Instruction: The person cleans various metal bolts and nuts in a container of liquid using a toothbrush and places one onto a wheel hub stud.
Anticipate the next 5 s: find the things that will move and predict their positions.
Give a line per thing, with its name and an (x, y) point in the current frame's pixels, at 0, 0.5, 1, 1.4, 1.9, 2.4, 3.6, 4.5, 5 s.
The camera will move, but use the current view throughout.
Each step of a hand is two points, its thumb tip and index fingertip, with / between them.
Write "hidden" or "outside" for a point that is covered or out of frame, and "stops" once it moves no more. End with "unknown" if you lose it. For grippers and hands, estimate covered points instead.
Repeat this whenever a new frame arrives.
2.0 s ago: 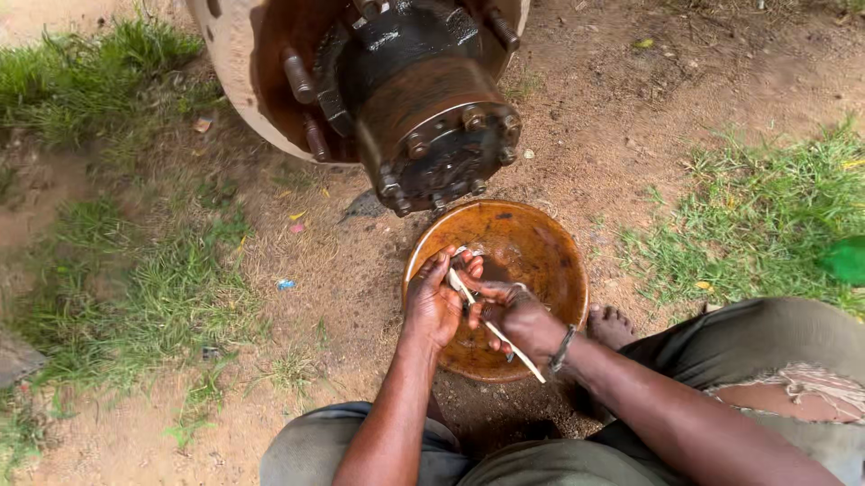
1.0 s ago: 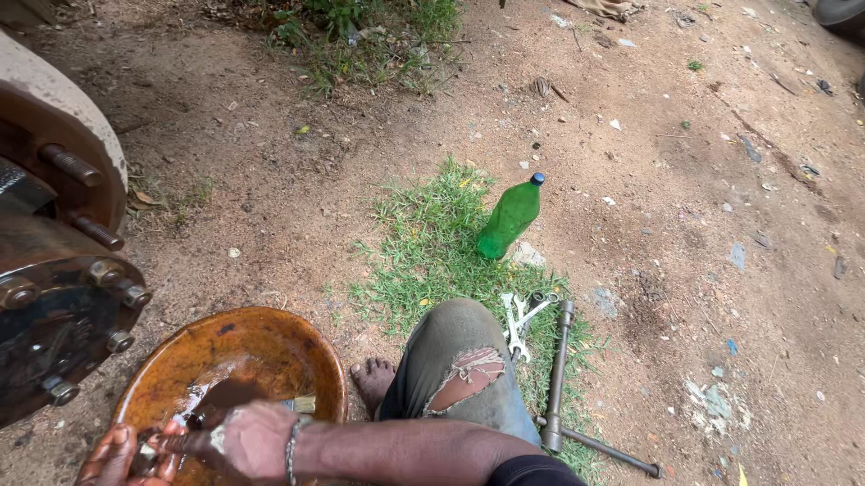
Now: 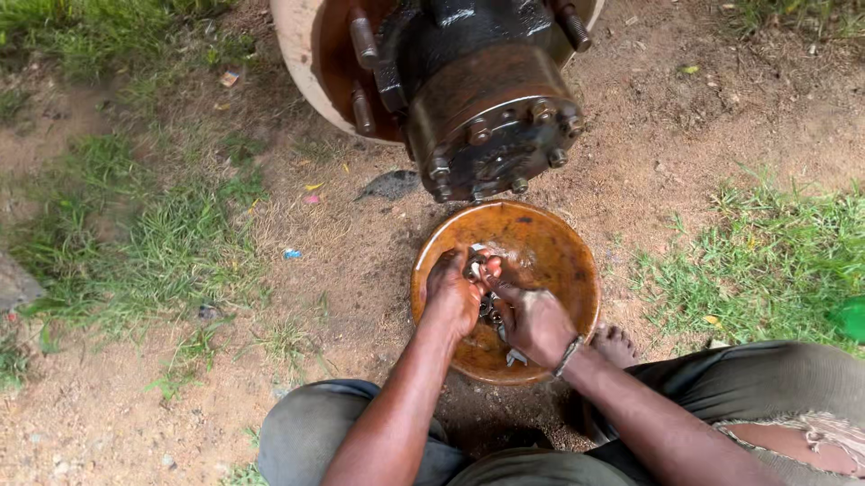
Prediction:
white toothbrush: (481, 275) (488, 300) (502, 337) (496, 340) (498, 339) (538, 322) (540, 291) (562, 287) (533, 275)
dark metal lug nut: (474, 267) (473, 267) (471, 271) (456, 271) (454, 269) (457, 270) (512, 265) (529, 256) (625, 165)
left hand: (459, 244)/(476, 250) (463, 243)/(465, 248) (467, 250)/(470, 245) (445, 235)/(463, 246) (418, 236)/(454, 244) (441, 251)/(452, 248) (511, 280)/(501, 249) (521, 275)/(533, 273) (515, 305)/(519, 303)
right hand: (511, 310)/(503, 298) (494, 312)/(482, 290) (487, 317)/(474, 293) (485, 322)/(472, 305) (483, 327)/(467, 303) (519, 308)/(506, 281) (524, 270)/(516, 270) (544, 259)/(541, 253) (625, 178)/(633, 168)

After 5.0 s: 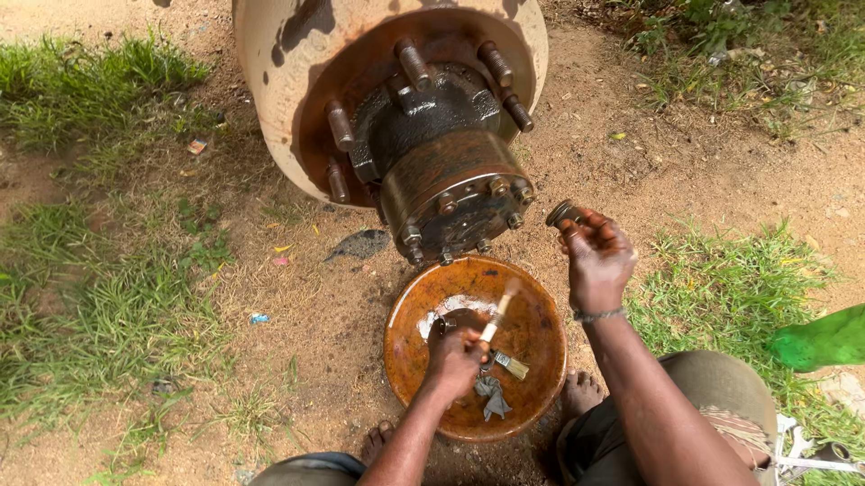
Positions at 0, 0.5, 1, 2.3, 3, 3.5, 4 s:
white toothbrush: (496, 319) (453, 300) (458, 301) (462, 306) (464, 303) (442, 323) (440, 326)
dark metal lug nut: (564, 216) (489, 253) (554, 206) (527, 134) (515, 272) hidden hidden
small grey rag: (492, 397) (492, 397) (492, 397) (492, 397) (492, 397) (492, 397) (477, 382)
left hand: (482, 350)/(486, 347) (450, 334)/(455, 327) (456, 330)/(458, 324) (460, 328)/(462, 322) (459, 335)/(458, 324) (440, 351)/(437, 339) (438, 352)/(439, 350)
right hand: (565, 228)/(571, 219) (489, 273)/(501, 248) (548, 214)/(559, 201) (536, 135)/(538, 141) (519, 264)/(518, 273) (513, 350)/(519, 349) (492, 403)/(493, 404)

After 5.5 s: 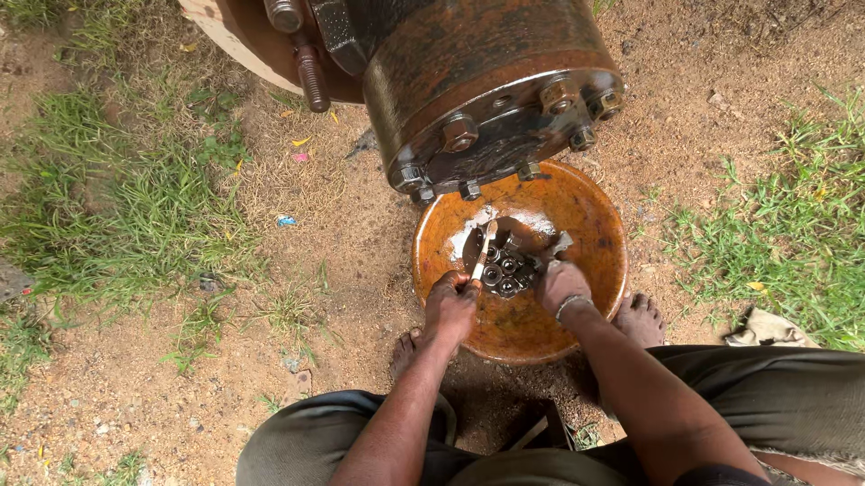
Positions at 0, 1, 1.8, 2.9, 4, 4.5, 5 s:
white toothbrush: (482, 257) (477, 257) (455, 262) (463, 250) stops
small grey rag: (551, 250) (551, 252) (527, 226) stops
small black-handled paintbrush: hidden hidden hidden (520, 247) (501, 264) (511, 253) (503, 253)
left hand: (470, 296)/(466, 283) (466, 298)/(461, 279) (449, 291)/(448, 283) (455, 282)/(456, 277) stops
right hand: (553, 268)/(557, 275) (564, 261)/(568, 271) (530, 236)/(537, 237) (522, 268)/(535, 260) (512, 277)/(527, 273) (535, 262)/(534, 267) (536, 258)/(540, 261)

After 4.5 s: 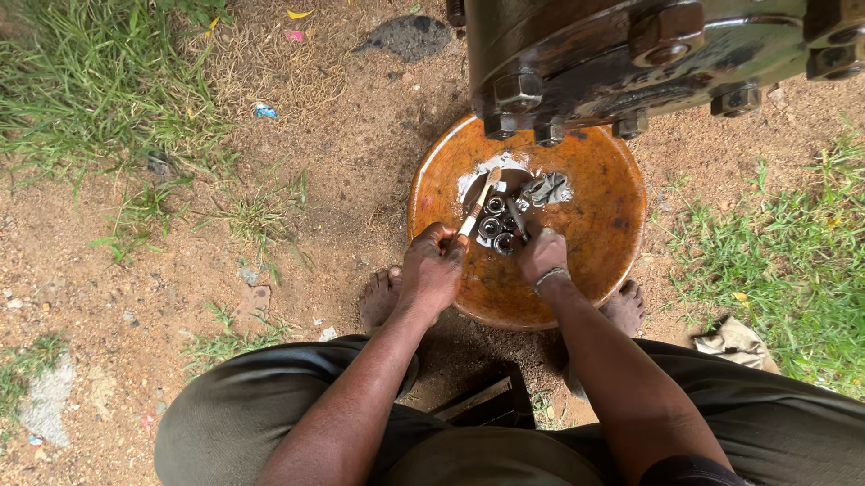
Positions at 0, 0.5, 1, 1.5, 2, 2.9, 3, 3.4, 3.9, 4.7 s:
small grey rag: (543, 189) (543, 189) (543, 189) (543, 189) (543, 189) (511, 194) (514, 193) (528, 189) (531, 189) (548, 198)
small black-handled paintbrush: (519, 223) (509, 220) (518, 212) (551, 200) (546, 202) (526, 180) (524, 178) (536, 180) (551, 184) hidden
right hand: (534, 234)/(530, 240) (536, 231)/(537, 234) (519, 228)/(544, 223) (530, 212)/(549, 225) (533, 217)/(544, 227) (519, 204)/(526, 202) (518, 197)/(523, 196) (519, 200)/(538, 200) (538, 206)/(544, 197) (489, 212)/(496, 215)

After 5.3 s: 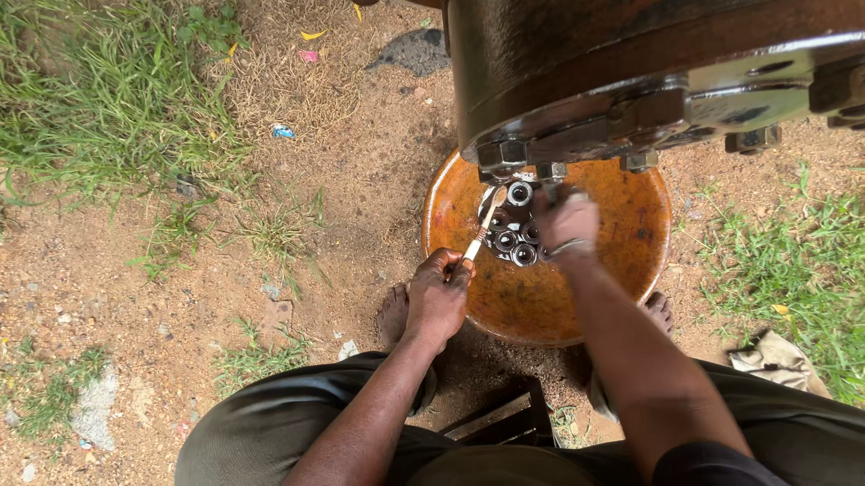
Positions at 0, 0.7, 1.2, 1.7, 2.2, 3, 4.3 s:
white toothbrush: (482, 229) (489, 226) (484, 229) (484, 227) (485, 230) (468, 182) (471, 176)
small grey rag: (551, 197) (585, 182) (535, 207) (538, 207) (569, 184) (558, 135) (546, 180)
left hand: (468, 266)/(469, 265) (469, 268)/(469, 265) (468, 269)/(469, 266) (469, 266)/(472, 265) (470, 264)/(470, 261) (456, 221)/(462, 216) (462, 211)/(463, 208)
right hand: (537, 205)/(553, 200) (574, 186)/(577, 189) (518, 226)/(528, 248) (528, 214)/(537, 212) (566, 180)/(573, 180) (546, 136)/(548, 139) (540, 165)/(537, 194)

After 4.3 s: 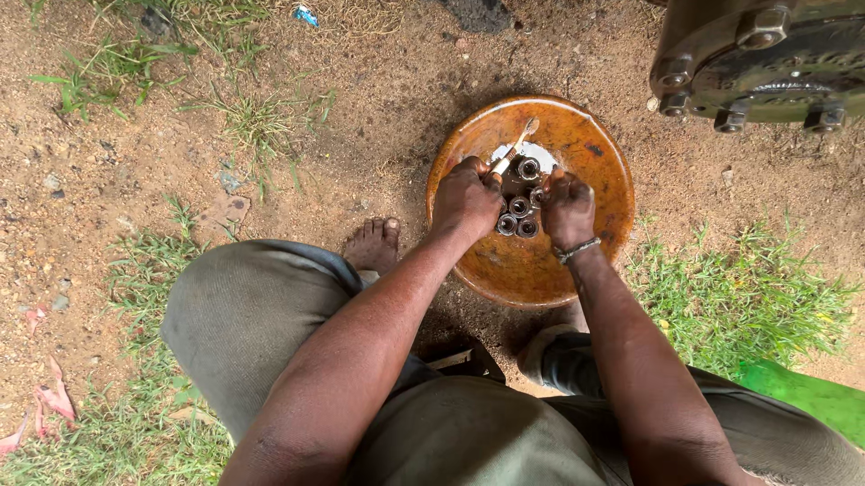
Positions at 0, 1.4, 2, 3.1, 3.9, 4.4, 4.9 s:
white toothbrush: (511, 153) (514, 190) (505, 180) (516, 180) (509, 180) (524, 160) (524, 151)
small grey rag: (551, 185) (544, 182) (513, 195) (521, 192) (551, 181) (580, 190) (580, 155)
left hand: (492, 179)/(487, 179) (485, 215)/(486, 215) (483, 205)/(482, 204) (497, 207)/(490, 205) (474, 214)/(477, 208) (501, 193)/(499, 189) (508, 178)/(503, 178)
right hand: (557, 170)/(544, 193) (547, 174)/(548, 161) (525, 201)/(526, 195) (527, 190)/(530, 202) (575, 169)/(569, 167) (583, 171)/(572, 173) (568, 158)/(563, 151)

